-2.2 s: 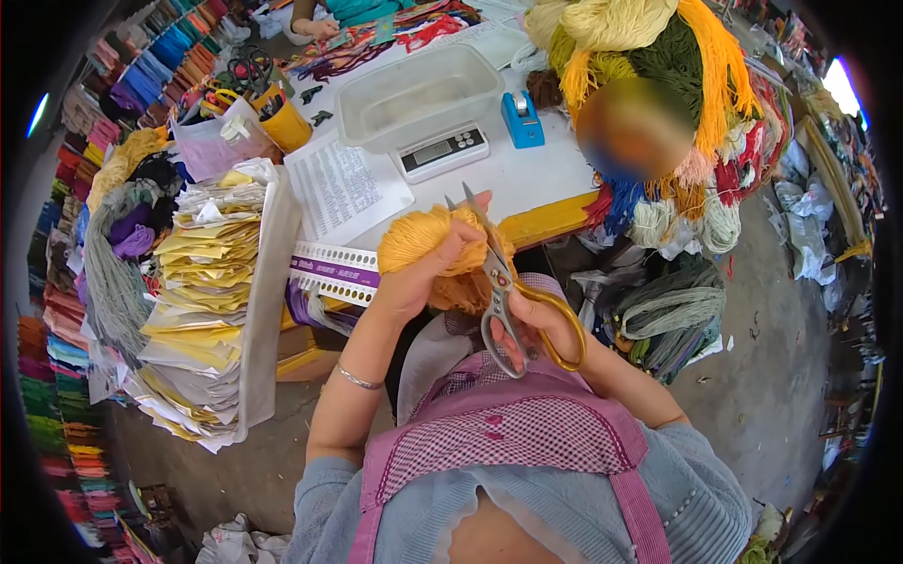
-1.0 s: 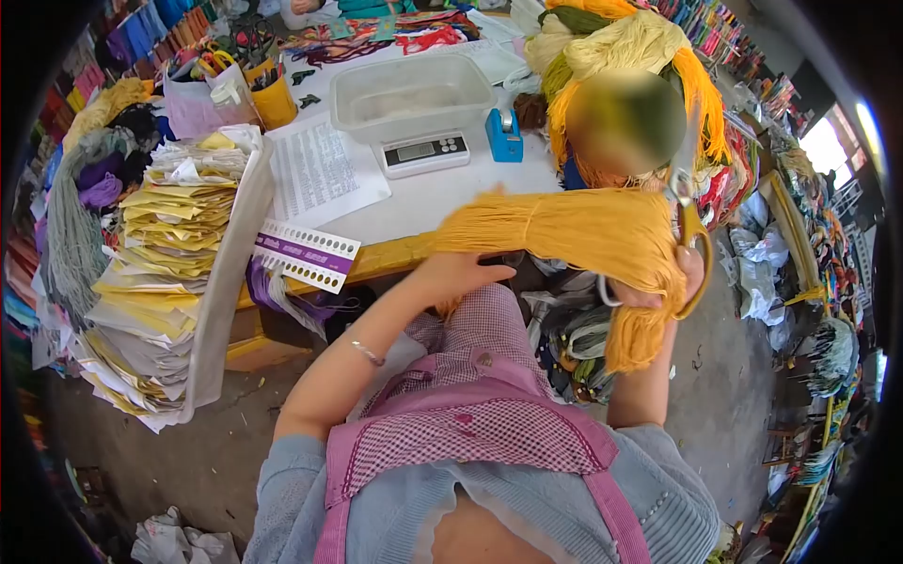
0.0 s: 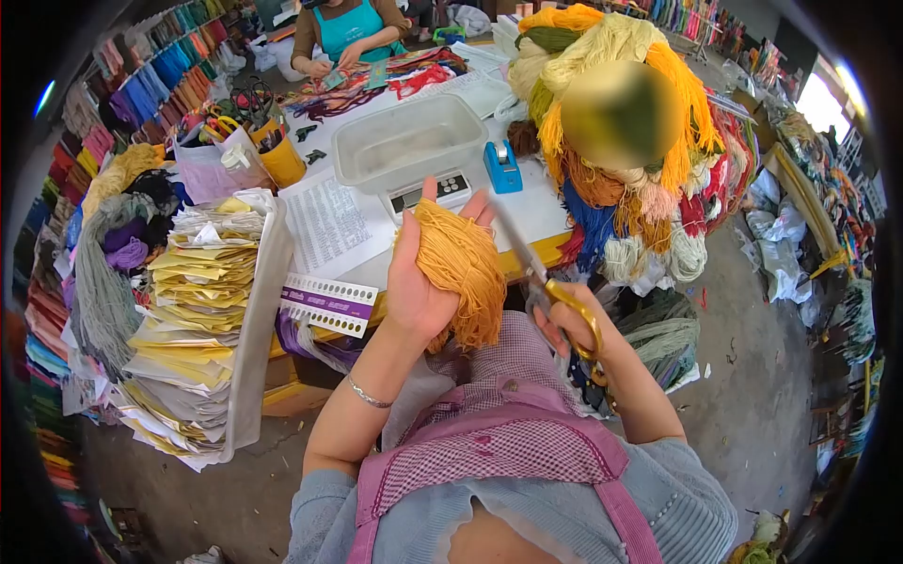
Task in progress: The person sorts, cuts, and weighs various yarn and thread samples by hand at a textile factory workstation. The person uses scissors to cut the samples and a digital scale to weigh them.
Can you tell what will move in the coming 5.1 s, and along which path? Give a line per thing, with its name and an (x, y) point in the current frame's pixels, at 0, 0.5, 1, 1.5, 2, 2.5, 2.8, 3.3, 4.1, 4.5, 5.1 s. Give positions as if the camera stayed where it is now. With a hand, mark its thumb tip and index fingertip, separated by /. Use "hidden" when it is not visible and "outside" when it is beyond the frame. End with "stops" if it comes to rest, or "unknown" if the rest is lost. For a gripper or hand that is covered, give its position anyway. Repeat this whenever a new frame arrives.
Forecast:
golden yellow yarn skein: (460, 261) (569, 260) (454, 266) (434, 262) (433, 266) (433, 267) (444, 327) (361, 420) (349, 426) (352, 424) (288, 482)
gold-handled scissors: (545, 286) (685, 223) (607, 287) (518, 338) (523, 335) (532, 331) (546, 310) (448, 378) (422, 386) (418, 393) (556, 213)
left hand: (407, 211)/(443, 180) (557, 321)/(541, 234) (444, 222)/(441, 177) (366, 205)/(398, 177) (377, 215)/(409, 188) (363, 222)/(387, 191) (416, 270)/(445, 269) (313, 460)/(313, 465) (284, 438)/(288, 443) (288, 444)/(291, 450) outside/(166, 521)
right hand: (543, 314)/(541, 319) (634, 285)/(624, 219) (587, 312)/(588, 294) (524, 360)/(517, 367) (534, 367)/(526, 365) (563, 355)/(524, 363) (543, 335)/(536, 342) (467, 396)/(468, 392) (429, 395)/(451, 395) (440, 405)/(447, 395) (549, 221)/(579, 227)

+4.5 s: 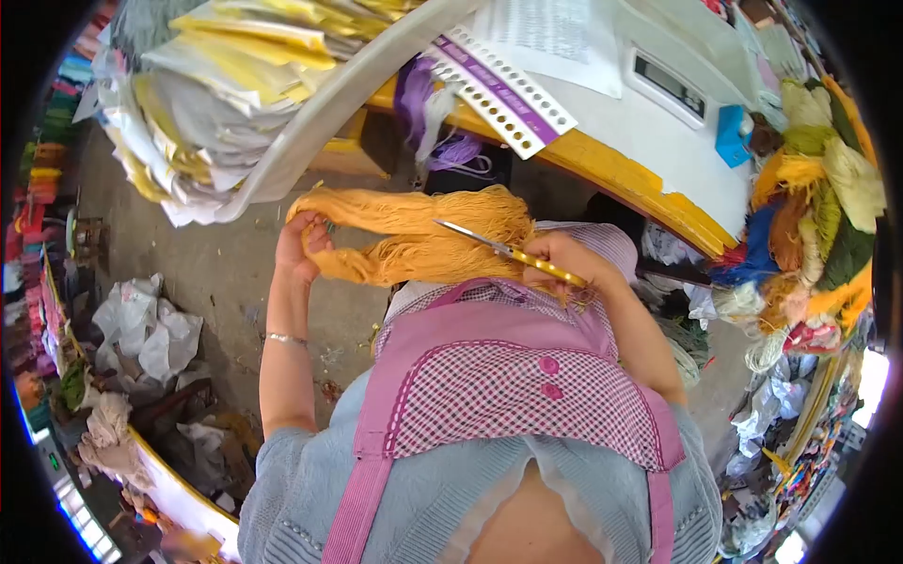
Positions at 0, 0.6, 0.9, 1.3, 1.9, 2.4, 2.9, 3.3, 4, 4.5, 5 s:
golden yellow yarn skein: (412, 235) (317, 305) (337, 303) (411, 209) (466, 184) (367, 241) (413, 188) (428, 180) (418, 182) (423, 173) (356, 241)
gold-handled scissors: (514, 254) (748, 226) (742, 197) (740, 195) stops
purple and white thread card with holes: (501, 93) (501, 93) (501, 93) (501, 93) (501, 93) (501, 93) (493, 89) (481, 93) (477, 70) stops
left hand: (311, 214)/(312, 222) (139, 442)/(91, 364) (133, 320)/(128, 287) (359, 103)/(466, 88) (511, 103)/(567, 89) (251, 217)/(277, 209) (449, 112)/(461, 106) (451, 104)/(458, 97) (423, 98)/(432, 97) (477, 120)/(472, 110) (260, 234)/(269, 253)
right hand: (524, 282)/(539, 277) (738, 225)/(744, 251) (736, 191)/(744, 214) (730, 168)/(730, 170) (565, 183)/(557, 178) (843, 254)/(842, 259) (511, 80)/(506, 80) (480, 93)/(481, 86) (489, 104)/(484, 94) (486, 118)/(484, 87) (491, 113)/(487, 93)

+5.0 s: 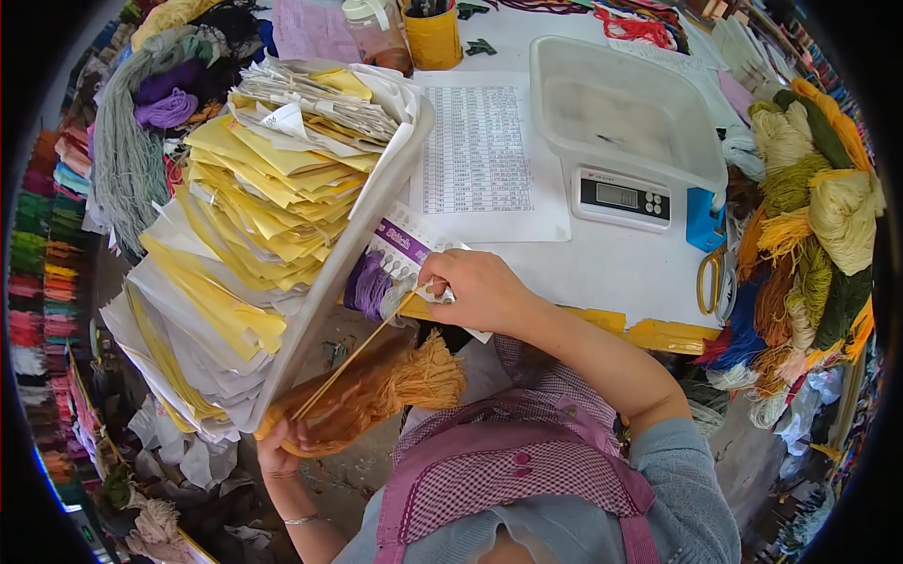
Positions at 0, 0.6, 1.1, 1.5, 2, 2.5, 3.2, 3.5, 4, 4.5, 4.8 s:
golden yellow yarn skein: (360, 402) (314, 418) (297, 480) (418, 458) (511, 407) (494, 376) stops
purple and white thread card with holes: (420, 258) (451, 273) stops
stack of yellow and white label sheets: (275, 176) (275, 176) (275, 176) (275, 176) (275, 176) (275, 176) (294, 184) (287, 188) (298, 170) stops
left hand: (277, 424)/(288, 433) (208, 457)/(209, 439) outside/(160, 479) (217, 539)/(192, 453) (356, 405)/(363, 364) (266, 476)/(293, 459) (230, 275)/(235, 241) (229, 276)/(233, 245) (236, 274)/(239, 245) (235, 274)/(238, 249) (231, 260)/(228, 217)
right hand: (439, 307)/(433, 283) (400, 378)/(394, 357) (390, 504)/(347, 474) (620, 456)/(614, 419) (664, 428)/(660, 426) (593, 393)/(596, 371) (266, 193)/(270, 178) (233, 177)/(233, 156) (285, 184)/(266, 180) (288, 175)/(273, 172) (279, 186)/(270, 169)

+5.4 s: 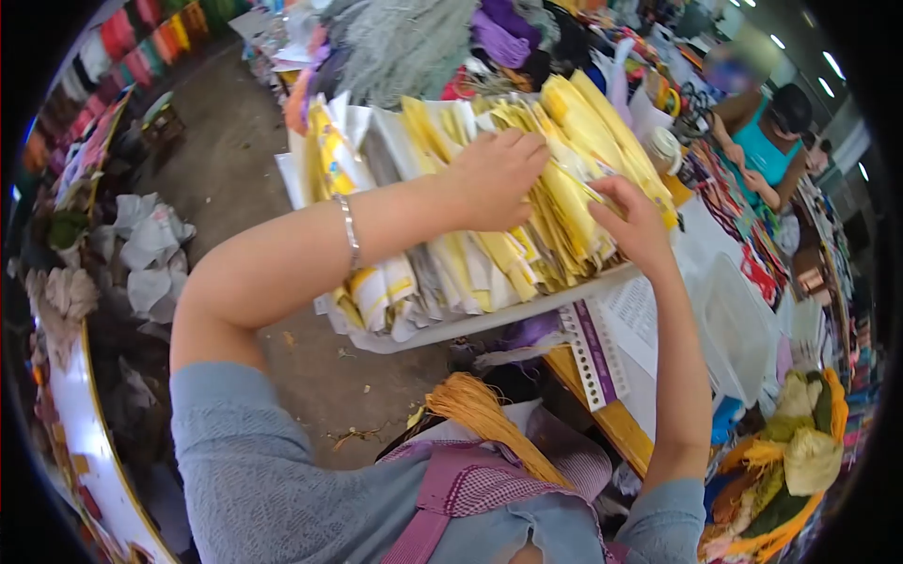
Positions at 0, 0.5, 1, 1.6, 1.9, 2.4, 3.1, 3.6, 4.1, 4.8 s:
left hand: (522, 206)/(546, 154) (518, 208)/(512, 198) (509, 192)/(511, 187) (509, 206)/(534, 194) (514, 203)/(536, 188) (540, 181)/(543, 176) (545, 194)/(555, 184) (586, 164)/(581, 151) (561, 199)/(565, 196) (547, 190)/(559, 191)
right hand: (592, 209)/(595, 191) (577, 220)/(573, 200) (616, 209)/(601, 180) (618, 211)/(610, 200) (591, 220)/(613, 202) (608, 216)/(614, 204) (622, 209)/(626, 206) (612, 207)/(619, 201) (619, 211)/(622, 200) (626, 213)/(626, 202)

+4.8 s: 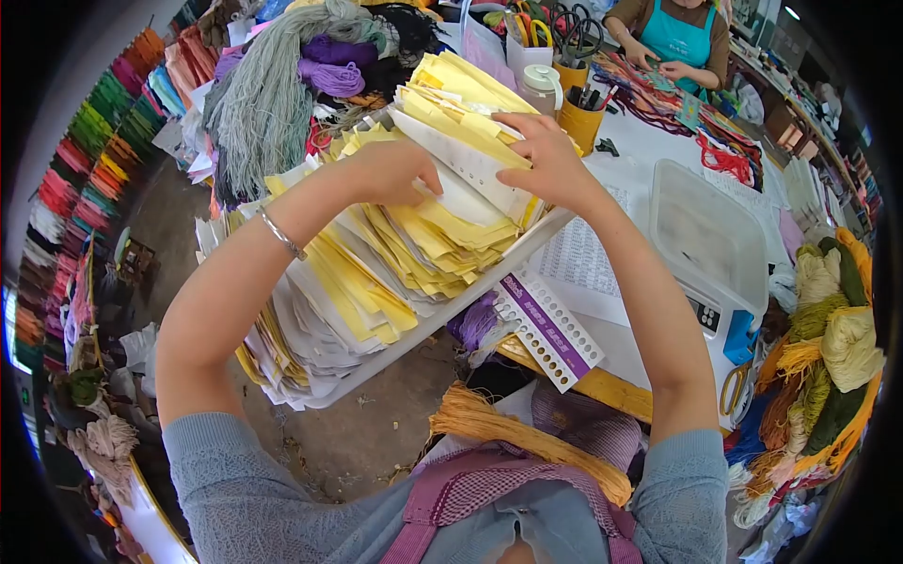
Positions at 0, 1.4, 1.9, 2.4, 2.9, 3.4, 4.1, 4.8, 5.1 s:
left hand: (416, 198)/(432, 190) (476, 132)/(457, 132) (442, 123)/(435, 123) (386, 203)/(418, 199) (438, 151)/(434, 146) (449, 142)/(445, 137) (384, 176)/(396, 170) (406, 157)/(416, 152) (413, 147)/(419, 146)
right hand: (508, 178)/(508, 165) (492, 183)/(507, 165) (510, 178)/(496, 127) (508, 177)/(499, 145) (510, 185)/(494, 147) (438, 218)/(449, 204) (475, 175)/(454, 156) (481, 171)/(464, 157) (472, 171)/(456, 160)

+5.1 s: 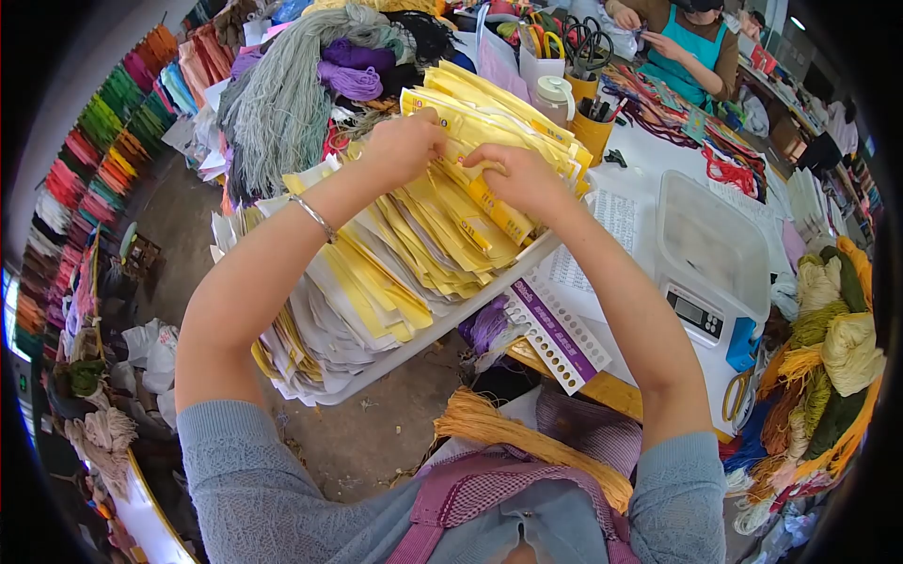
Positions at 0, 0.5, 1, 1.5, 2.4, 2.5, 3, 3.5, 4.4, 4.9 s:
left hand: (430, 152)/(436, 151) (455, 136)/(452, 132) (462, 166)/(457, 163) (461, 166)/(458, 165) (464, 183)/(458, 177) (460, 185)/(460, 177) (459, 188)/(455, 177) stops
right hand: (487, 177)/(472, 165) (481, 171)/(481, 159) (483, 173)/(474, 160) (487, 173)/(474, 162) (482, 207)/(485, 191) (477, 205)/(484, 193) (478, 190)/(485, 184) (478, 184)/(482, 186) (477, 187)/(477, 184) (477, 190)/(474, 180)

